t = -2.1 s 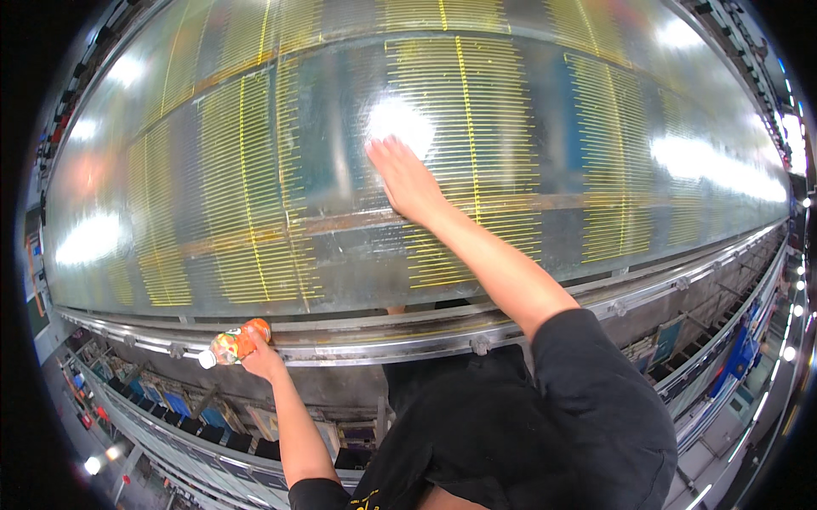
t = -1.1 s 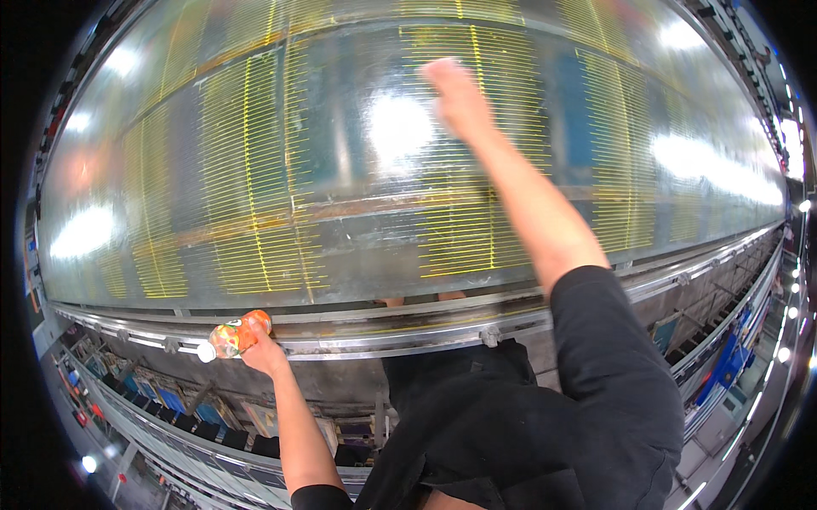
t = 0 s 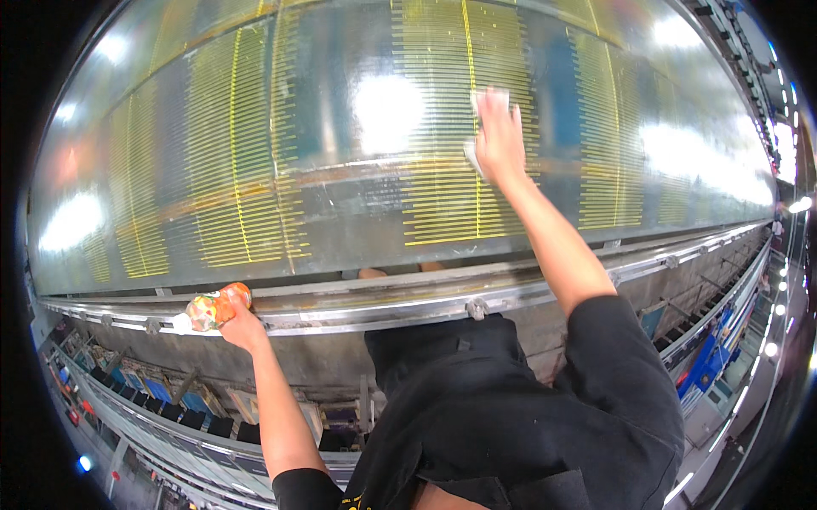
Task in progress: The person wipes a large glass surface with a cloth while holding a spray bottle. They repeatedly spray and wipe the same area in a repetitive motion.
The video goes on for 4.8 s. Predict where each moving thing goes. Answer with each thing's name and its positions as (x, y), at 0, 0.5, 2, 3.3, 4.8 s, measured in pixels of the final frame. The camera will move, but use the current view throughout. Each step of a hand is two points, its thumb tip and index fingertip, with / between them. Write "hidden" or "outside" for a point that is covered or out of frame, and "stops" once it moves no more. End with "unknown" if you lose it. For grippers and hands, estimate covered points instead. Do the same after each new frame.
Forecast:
orange-labeled plastic bottle with white cap: (213, 309) (211, 306) (212, 309) (174, 344) (182, 352)
white wiping cloth: (486, 127) (525, 112) (402, 204) (438, 256) (376, 167)
left hand: (230, 288)/(227, 299) (227, 286)/(224, 298) (228, 288)/(225, 297) (183, 334)/(183, 324) (197, 344)/(195, 336)
right hand: (480, 128)/(473, 105) (515, 105)/(518, 82) (413, 195)/(391, 169) (432, 248)/(436, 227) (384, 189)/(393, 153)

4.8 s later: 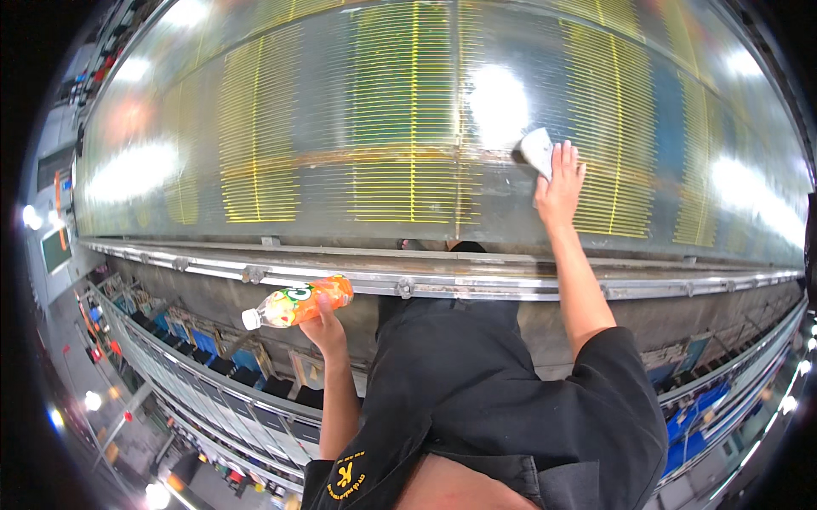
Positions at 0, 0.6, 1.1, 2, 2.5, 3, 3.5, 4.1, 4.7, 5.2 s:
orange-labeled plastic bottle with white cap: (299, 302) (269, 310) (244, 245) (250, 261) (243, 258) (247, 253) (248, 249) (187, 248) (201, 257) (199, 254)
white wiping cloth: (540, 154) (348, 158) (425, 76) (423, 124) (439, 174) (423, 195) (340, 121) (289, 185) (292, 172) (274, 176)
left hand: (321, 295)/(317, 287) (286, 298)/(282, 292) (262, 242)/(253, 239) (268, 255)/(250, 249) (261, 251)/(255, 249) (264, 247)/(260, 248) (261, 248)/(250, 244) (199, 243)/(187, 237) (212, 248)/(198, 239) (208, 245)/(198, 239)
right hand: (542, 174)/(558, 145) (371, 162)/(356, 136) (419, 86)/(429, 60) (426, 116)/(413, 92) (442, 180)/(429, 154) (428, 194)/(413, 172) (335, 118)/(342, 92) (283, 159)/(293, 137) (296, 156)/(293, 135) (280, 156)/(269, 136)

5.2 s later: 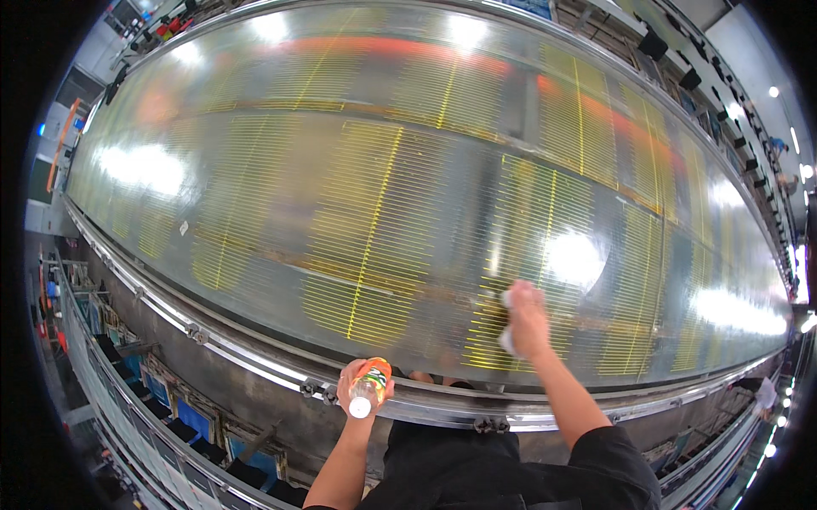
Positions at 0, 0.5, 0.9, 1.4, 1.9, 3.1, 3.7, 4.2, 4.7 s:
orange-labeled plastic bottle with white cap: (369, 385) (365, 380) (356, 375) (356, 376) (356, 378) (356, 380) (348, 372) (341, 369) (338, 362)
white wiping cloth: (511, 321) (475, 342) (506, 261) (553, 239) (556, 264) (604, 234) (591, 247) (581, 314) (597, 328)
left hand: (394, 379)/(367, 363) (389, 378)/(364, 362) (385, 372)/(360, 354) (382, 372)/(359, 354) (376, 373)/(349, 358) (384, 374)/(360, 358) (376, 368)/(354, 353) (368, 361)/(354, 347) (363, 357)/(348, 349)
right hand: (521, 303)/(518, 278) (487, 324)/(489, 297) (521, 262)/(535, 244) (557, 232)/(574, 222) (554, 232)/(568, 218) (596, 232)/(608, 215) (570, 260)/(579, 238) (568, 318)/(579, 297) (581, 330)/(595, 312)

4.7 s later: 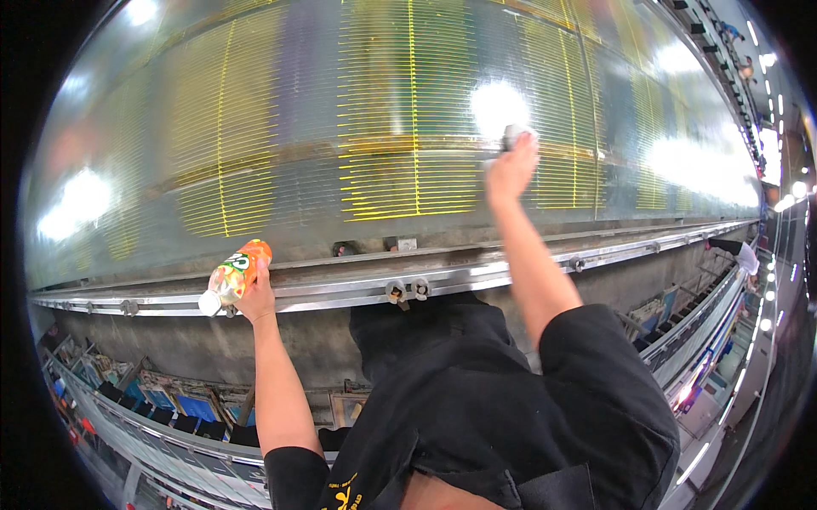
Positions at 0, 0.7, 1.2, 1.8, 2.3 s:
orange-labeled plastic bottle with white cap: (235, 277) (289, 408) (301, 434) (222, 406) (171, 294)
white wiping cloth: (509, 148) (438, 113) (491, 60) (222, 220) (295, 147)
left hand: (255, 260)/(243, 259) (292, 390)/(292, 387) (300, 422)/(304, 419) (228, 396)/(229, 393) (168, 312)/(176, 300)
right hand: (490, 154)/(499, 129) (447, 133)/(447, 121) (490, 57)/(495, 42) (227, 209)/(219, 196) (303, 145)/(303, 139)

